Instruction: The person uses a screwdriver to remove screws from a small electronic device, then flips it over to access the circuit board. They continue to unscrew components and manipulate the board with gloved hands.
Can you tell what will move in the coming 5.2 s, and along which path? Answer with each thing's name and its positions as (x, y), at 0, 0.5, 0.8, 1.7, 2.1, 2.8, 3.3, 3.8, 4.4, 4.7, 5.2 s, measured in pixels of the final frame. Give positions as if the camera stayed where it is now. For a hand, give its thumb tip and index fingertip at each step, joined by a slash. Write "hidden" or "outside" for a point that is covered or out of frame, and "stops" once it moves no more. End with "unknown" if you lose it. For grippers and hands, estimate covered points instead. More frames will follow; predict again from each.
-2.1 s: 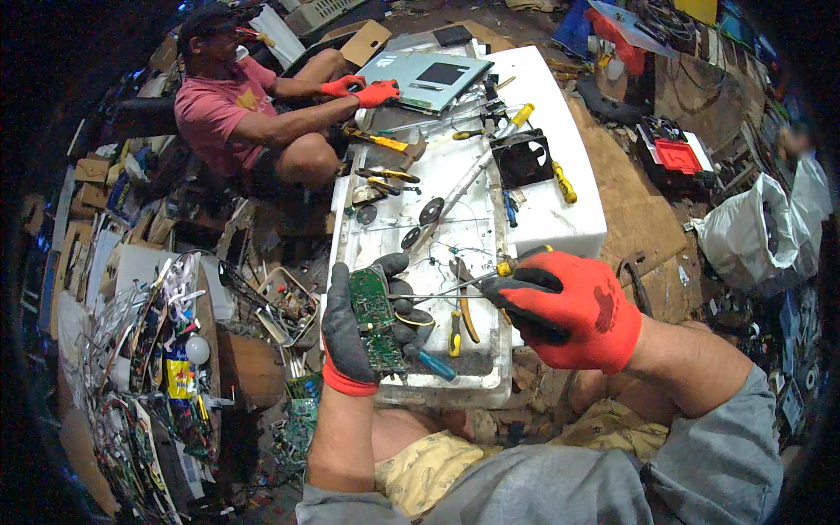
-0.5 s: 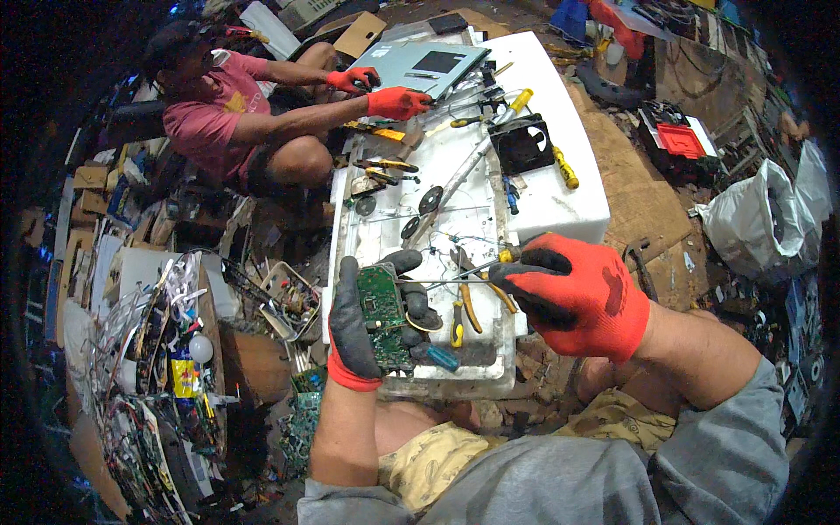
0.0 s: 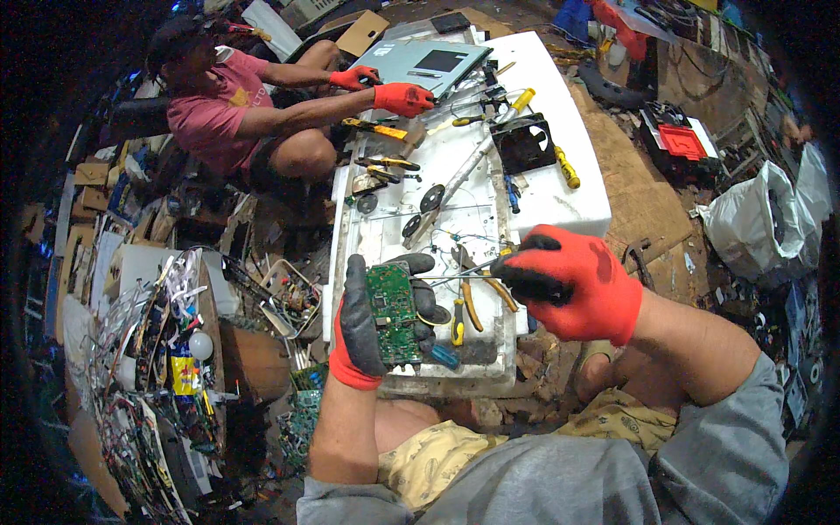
small electronic device with green circuit board: (392, 312) (397, 313) (394, 317) (421, 306) (426, 312) (426, 317) (424, 315) (427, 317) (416, 305) (369, 287) (368, 283)
short black and yellow screwdriver: (493, 273) (497, 274) (495, 274) (486, 285) (500, 294) (501, 285) (496, 283) (499, 288) (504, 270) (498, 244) (493, 195)
left hand: (354, 255)/(427, 262) (360, 257)/(429, 269) (364, 256)/(432, 272) (385, 255)/(443, 272) (395, 258)/(451, 277) (399, 256)/(458, 272) (395, 256)/(453, 273) (395, 261)/(450, 281) (386, 252)/(439, 268) (324, 241)/(378, 232) (312, 247)/(371, 232)
right hand: (534, 300)/(509, 276) (529, 299)/(504, 270) (531, 298)/(500, 270) (520, 302)/(505, 274) (523, 314)/(510, 286) (519, 298)/(493, 277) (514, 297)/(490, 275) (518, 306)/(500, 285) (522, 284)/(496, 259) (514, 260)/(498, 233) (473, 341)/(453, 319)

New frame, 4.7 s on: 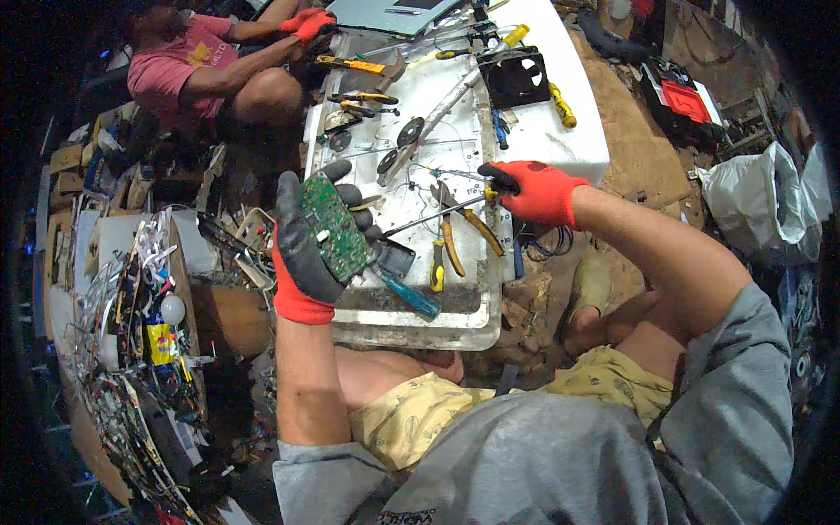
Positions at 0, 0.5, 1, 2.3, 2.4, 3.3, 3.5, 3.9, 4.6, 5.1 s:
small electronic device with green circuit board: (335, 228) (334, 224) (340, 239) (326, 222) (320, 227) (324, 227) (327, 228) (329, 229) (351, 231) (368, 243)
short black and yellow screwdriver: (483, 177) (480, 128) stops
slim yellow-handled screwdriver: (437, 260) (435, 258) (404, 251) (485, 194) (475, 226) (472, 238) (465, 248) (459, 248) (478, 256) (463, 290)
left hand: (283, 180)/(345, 166) (269, 187)/(337, 166) (295, 196)/(337, 178) (378, 227)/(337, 177) (371, 232)/(331, 179) (367, 236)/(339, 182) (373, 237)/(343, 184) (372, 234)/(345, 187) (385, 234)/(363, 190) (407, 240)/(384, 205)
right hand: (501, 198)/(484, 168) (456, 287)/(434, 262) (437, 258)/(422, 230) (516, 242)/(480, 187) (514, 266)/(476, 214) (508, 274)/(471, 219) (499, 293)/(467, 234) (497, 290)/(466, 232) (497, 271)/(473, 257) (511, 270)/(485, 292)

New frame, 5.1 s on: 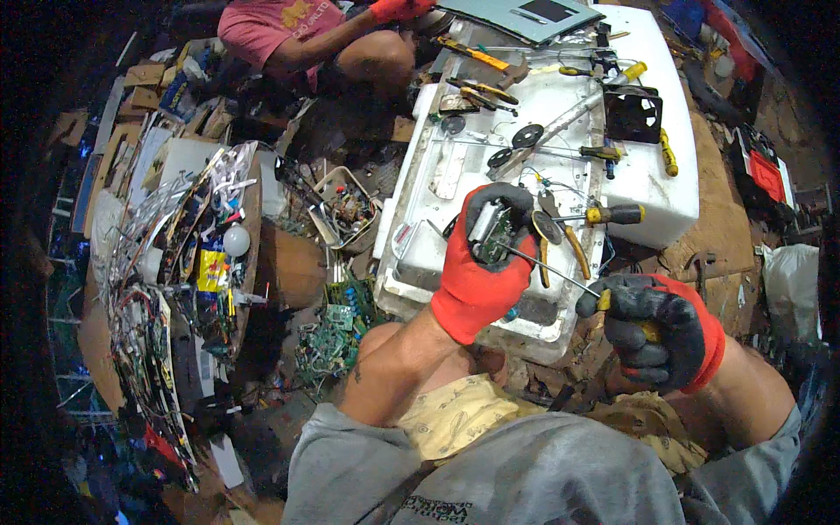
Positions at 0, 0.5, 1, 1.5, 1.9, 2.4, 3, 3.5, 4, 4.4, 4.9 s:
small electronic device with green circuit board: (492, 231) (484, 244) (489, 234) (450, 226) (454, 221) (453, 213) (430, 209) (454, 210) (456, 221) (475, 220) (471, 224)
slim yellow-handled screwdriver: (606, 301) (597, 294) (611, 275) (587, 272) hidden hidden hidden hidden hidden hidden (593, 228)
left hand: (528, 240)/(520, 200) (519, 250)/(511, 215) (520, 241)/(510, 205) (480, 238)/(468, 218) (481, 228)/(484, 212) (473, 216)/(464, 194) (460, 211)/(444, 183) (486, 230)/(469, 192) (462, 219)/(467, 196) (482, 198)/(488, 180) (479, 237)/(469, 212)
right hand: (620, 294)/(589, 308) (614, 330)/(601, 284) (623, 290)/(630, 283) (593, 294)/(602, 261) (596, 289)/(595, 256) (595, 264)/(606, 241) (580, 264)/(577, 254) (586, 273)/(582, 255) (583, 285)/(581, 248) (583, 259)/(581, 222) (608, 296)/(607, 246)

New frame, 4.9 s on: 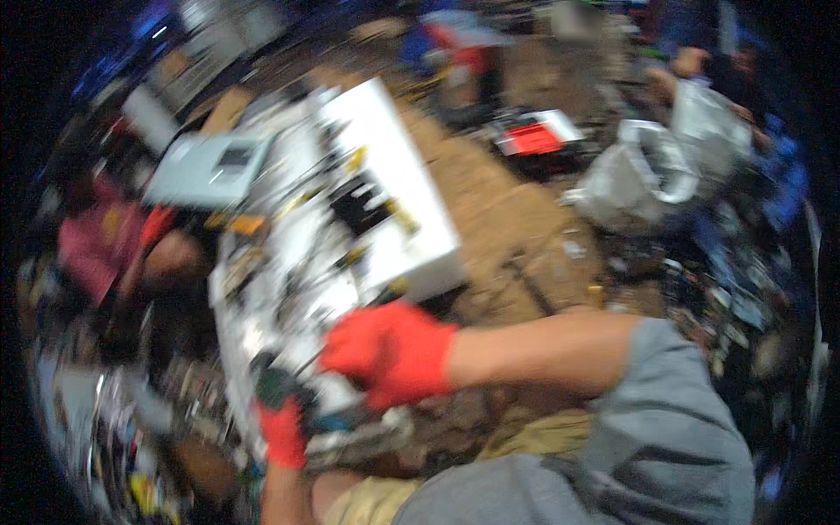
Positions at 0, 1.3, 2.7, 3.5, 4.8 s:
small electronic device with green circuit board: (276, 387) (292, 382) (312, 384) (330, 390) (324, 405)
slim yellow-handled screwdriver: (319, 361) (345, 363) (353, 374) (347, 360) (335, 384)
left hand: (284, 394)/(271, 378) (340, 387)/(290, 348) (364, 404)/(309, 349) (383, 420)/(318, 354) (272, 374)/(322, 357)
right hand: (367, 395)/(334, 367) (367, 370)/(356, 362) (336, 393)/(335, 379) (343, 394)/(342, 395) (334, 402)/(310, 352)

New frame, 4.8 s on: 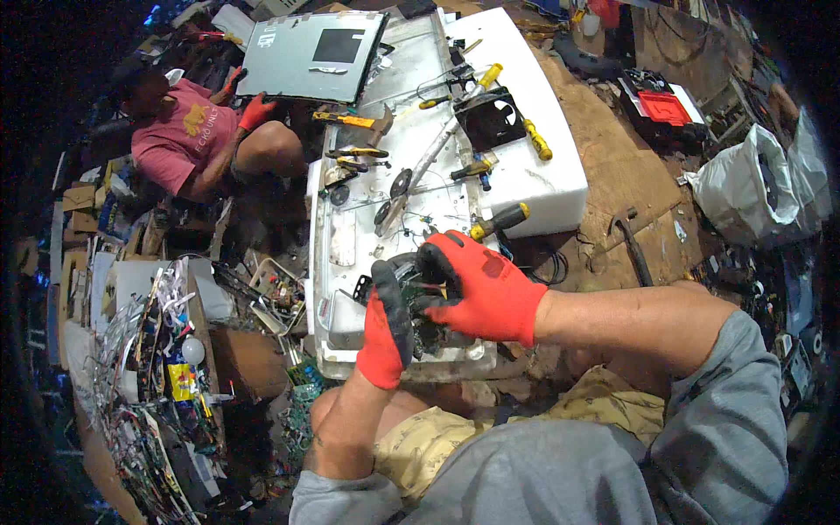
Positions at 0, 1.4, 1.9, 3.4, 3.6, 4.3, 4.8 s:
slim yellow-handled screwdriver: (444, 287) (444, 278) (452, 273) (437, 271) (439, 286) hidden hidden
left hand: (372, 263)/(430, 256) (375, 247)/(442, 256) (376, 252)/(441, 262) (385, 249)/(443, 253) (387, 255)/(431, 256) (429, 280)/(434, 271) (439, 301)/(445, 274)
right hand: (436, 307)/(424, 246) (434, 300)/(413, 258) (445, 310)/(425, 277) (425, 308)/(415, 296) (429, 320)/(416, 303) (435, 317)/(418, 282) (439, 310)/(423, 289)

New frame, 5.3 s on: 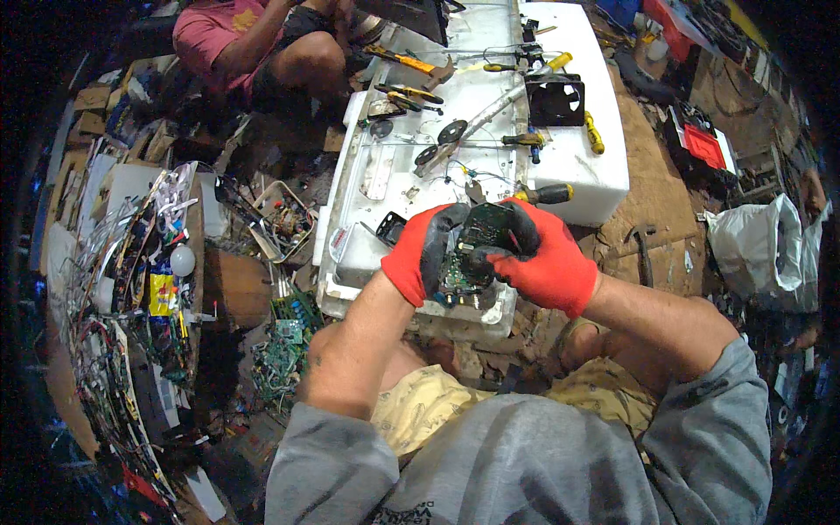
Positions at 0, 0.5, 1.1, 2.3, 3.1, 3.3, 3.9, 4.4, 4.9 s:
small electronic device with green circuit board: (474, 252) (458, 235) (455, 241) (460, 248) (468, 264) (469, 266) (472, 263) (476, 264) (476, 250)
slim yellow-handled screwdriver: hidden (510, 227) (482, 257) (516, 232) (515, 226) (522, 224) (525, 209) (524, 210) (537, 201)
left hand: (484, 255)/(490, 238) (420, 178)/(476, 191) (428, 194)/(420, 196) (417, 180)/(466, 195) (445, 200)/(478, 214) (444, 202)/(476, 210) (489, 252)/(477, 222) (473, 226)/(474, 216) (453, 197)/(489, 203)
right hand: (488, 261)/(478, 221) (484, 251)/(484, 215) (474, 268)/(482, 245) (493, 248)/(474, 182) (497, 246)/(480, 198) (500, 248)/(480, 199) (495, 239)/(484, 221) (499, 234)/(490, 221) (511, 233)/(494, 212)

